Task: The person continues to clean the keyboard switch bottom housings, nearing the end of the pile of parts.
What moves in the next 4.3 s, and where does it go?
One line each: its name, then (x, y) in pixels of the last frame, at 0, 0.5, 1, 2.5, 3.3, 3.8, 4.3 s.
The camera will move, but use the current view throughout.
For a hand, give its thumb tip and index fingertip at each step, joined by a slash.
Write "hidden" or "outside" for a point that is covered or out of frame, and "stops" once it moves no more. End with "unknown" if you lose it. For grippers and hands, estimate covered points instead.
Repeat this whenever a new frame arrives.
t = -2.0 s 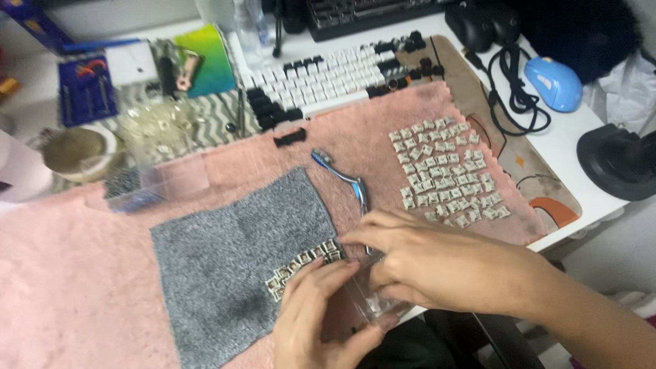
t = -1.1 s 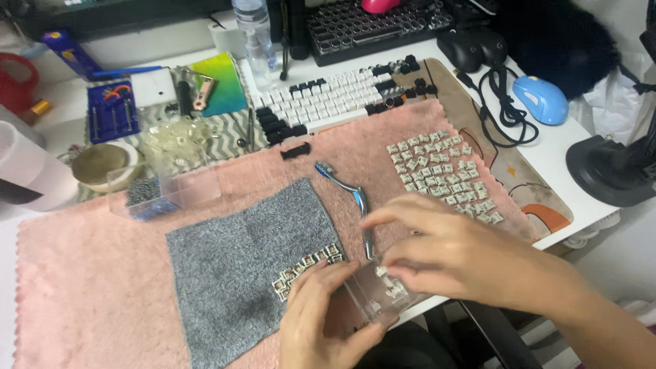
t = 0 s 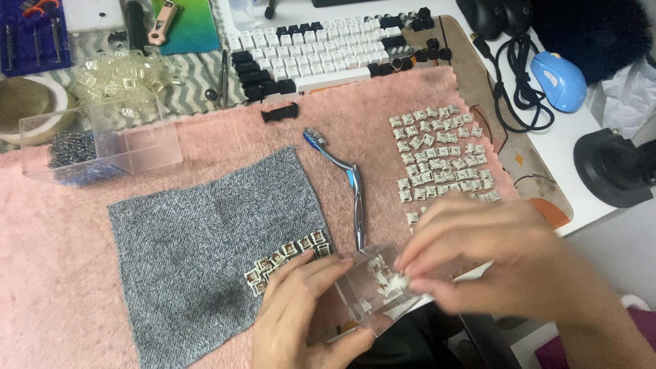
small clear plastic box: (377, 285) (373, 287) (378, 286) (366, 297) (371, 289) (380, 288) (377, 285)
white switch bottom housing: (398, 283) (389, 288) (400, 167) (401, 174) stops
white switch bottom housing: hidden hidden hidden hidden (387, 297) (400, 256) (399, 157)
right hand: (406, 288)/(414, 290) (401, 299)/(392, 294) (406, 168)/(396, 163) (387, 286)/(400, 280) (384, 314)/(392, 301) (414, 269)/(398, 262) (397, 168)/(390, 160)

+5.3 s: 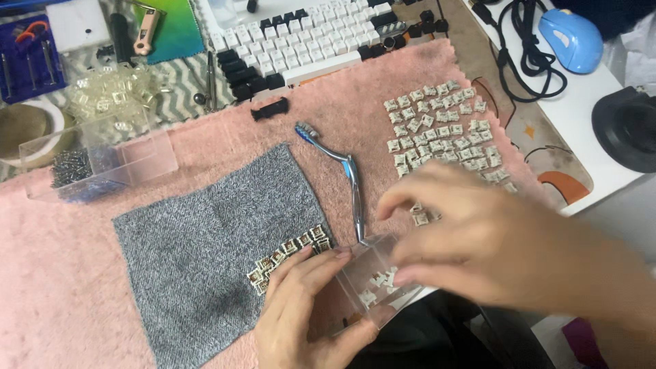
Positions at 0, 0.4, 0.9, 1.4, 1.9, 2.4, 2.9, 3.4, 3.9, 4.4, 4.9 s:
small clear plastic box: (376, 277) (364, 288) (365, 286) (369, 283) (366, 279) (379, 278) (381, 280) (380, 278) (361, 289) (369, 289) (374, 281)
white switch bottom housing: hidden hidden (381, 283) (376, 288) (371, 292) (389, 124) (388, 134) stops
right hand: (397, 278)/(401, 264) (379, 286)/(402, 285) (389, 288)/(387, 283) (404, 282)/(380, 277) (369, 297)/(373, 293) (386, 120)/(382, 116) (385, 129)/(386, 129) (406, 140)/(400, 138) (393, 299)/(407, 306) (385, 312)/(397, 306) (401, 286)/(395, 287)

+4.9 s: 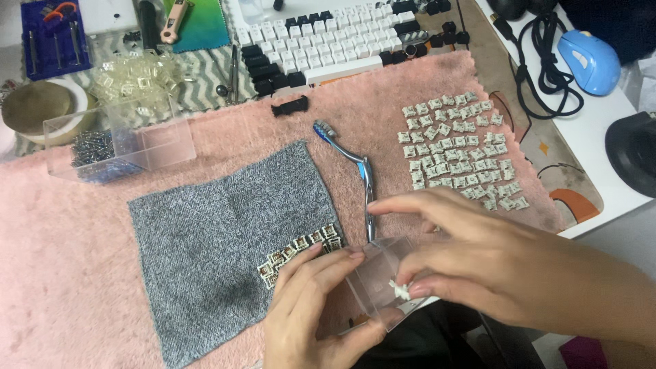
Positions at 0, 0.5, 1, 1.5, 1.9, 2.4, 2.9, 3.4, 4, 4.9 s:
small clear plastic box: (387, 282) (388, 279) (374, 291) (377, 282) (374, 277) (370, 279) (377, 273) (381, 276) (383, 275) (375, 277)
white switch bottom housing: hidden hidden hidden (389, 285) (380, 271) (381, 274) (402, 111) (401, 120) stops
left hand: (401, 315)/(360, 258) (401, 316)/(360, 259) (402, 314)/(360, 259) (389, 320)/(351, 256) (385, 306)/(342, 253) (390, 304)/(343, 252) (373, 304)/(339, 249) (383, 311)/(342, 253) (387, 315)/(345, 254) (389, 303)/(343, 252)
right hand: (417, 288)/(409, 289) (411, 285)/(412, 279) (385, 286)/(403, 284) (395, 286)/(398, 285) (403, 295)/(382, 283) (388, 300)/(389, 291) (399, 120)/(398, 110) (397, 132)/(399, 120) (436, 218)/(419, 211) (397, 289)/(409, 294)

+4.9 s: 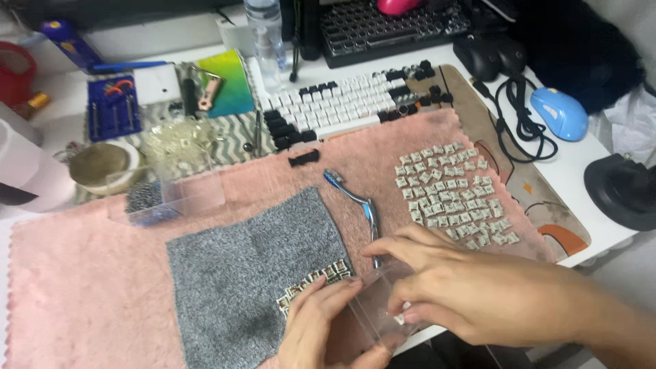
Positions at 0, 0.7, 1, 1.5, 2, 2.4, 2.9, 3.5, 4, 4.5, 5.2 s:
small clear plastic box: (384, 311) (382, 310) (372, 309) (382, 305) (301, 303) (237, 262) (225, 267) stops
blue and silver toothbrush: (368, 212) (368, 212) (368, 212) (368, 212) (368, 212) (368, 212) (368, 219) (385, 221) (390, 257) (315, 363) (315, 353)
white switch bottom housing: (402, 317) (390, 302) (383, 314) (398, 260) (393, 163) (393, 166) (383, 173) stops
white switch housing with copper leaf: hidden hidden hidden hidden hidden (285, 307) (285, 307) (278, 312) (273, 318) (283, 354) (275, 338)
left hand: (397, 333)/(355, 287) (380, 327)/(344, 283) (396, 329)/(344, 283) (382, 326)/(344, 283) (300, 356)/(254, 280) (247, 298)/(197, 245) (231, 310)/(176, 246) (262, 331)/(261, 293) (258, 334)/(257, 313) outside/(249, 356) (256, 362)/(250, 338)
right hand: (404, 320)/(416, 326) (403, 312)/(387, 301) (390, 334)/(388, 314) (420, 268)/(411, 263) (392, 167)/(388, 158) (394, 166)/(391, 158) (387, 223)/(354, 223) (382, 234)/(381, 218) (370, 257)/(388, 254) (309, 368)/(290, 345) (297, 349)/(285, 330)

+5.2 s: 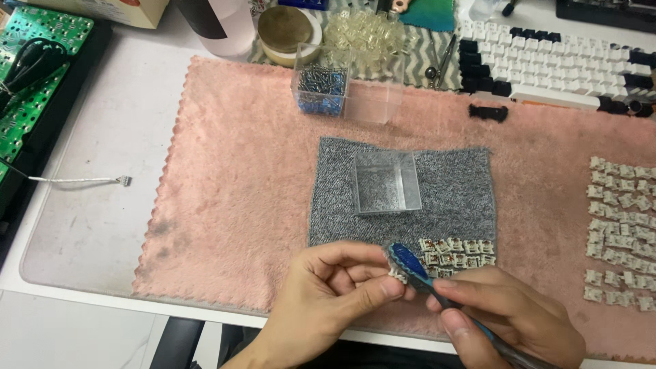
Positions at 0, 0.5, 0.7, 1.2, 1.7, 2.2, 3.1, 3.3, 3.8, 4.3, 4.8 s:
blue and silver toothbrush: (466, 318) (456, 320) (459, 321) (464, 310) (467, 324) (483, 317) (494, 338) (480, 341) (488, 337) (511, 345) (488, 348)
white switch housing with copper leaf: (397, 275) (396, 275) (395, 275) (394, 276) (397, 275) (399, 273) (390, 291) (387, 289) (389, 302) (391, 319) (395, 315)
left hand: (393, 291)/(390, 265) (391, 292)/(397, 271) (394, 294)/(398, 270) (394, 286)/(400, 275) (393, 291)/(398, 268) (393, 288)/(399, 271) (390, 299)/(384, 282) (383, 307)/(395, 285) (397, 314)/(400, 292) (408, 328)/(412, 312) (409, 330)/(412, 306)
right hand: (443, 302)/(437, 278) (431, 307)/(419, 287) (435, 304)/(421, 290) (433, 293)/(421, 280) (437, 302)/(423, 288) (454, 299)/(435, 279) (463, 346)/(426, 302) (440, 313)/(421, 311) (438, 309)/(421, 322) (439, 324)/(421, 329) (435, 326)/(411, 332)

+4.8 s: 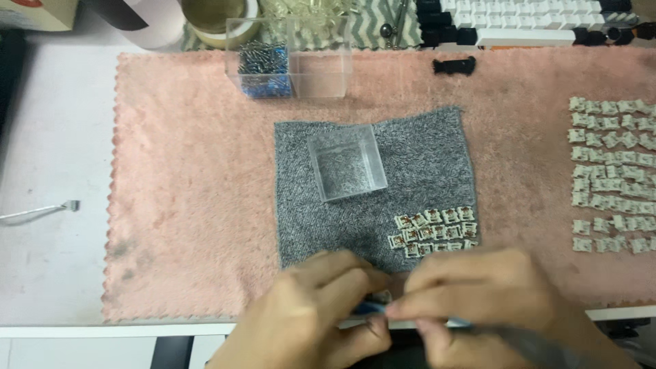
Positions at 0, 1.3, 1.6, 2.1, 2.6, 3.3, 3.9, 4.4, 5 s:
blue and silver toothbrush: (472, 325) (597, 240) (556, 256) (490, 310) (485, 312) (492, 310) (502, 307) (510, 296) (469, 297)
white switch housing with copper leaf: (380, 297) (331, 158) stops
white switch housing with copper leaf: (397, 241) hidden (387, 248) (395, 303) (401, 303) hidden hidden (388, 271) (379, 230)
left hand: (388, 317)/(389, 291) (407, 269)/(400, 255) (392, 266)/(373, 238) (397, 314)/(364, 235) (398, 318)/(364, 235) (397, 313)/(386, 253) (391, 307)/(378, 249) (385, 294)/(378, 239) (371, 244)/(384, 220)
right hand: (415, 309)/(389, 321) (548, 220)/(518, 214) (504, 254)/(484, 238) (437, 294)/(422, 296) (427, 292)/(414, 299) (448, 302)/(427, 295) (464, 304)/(439, 282) (473, 296)/(455, 272) (439, 274)/(438, 263)

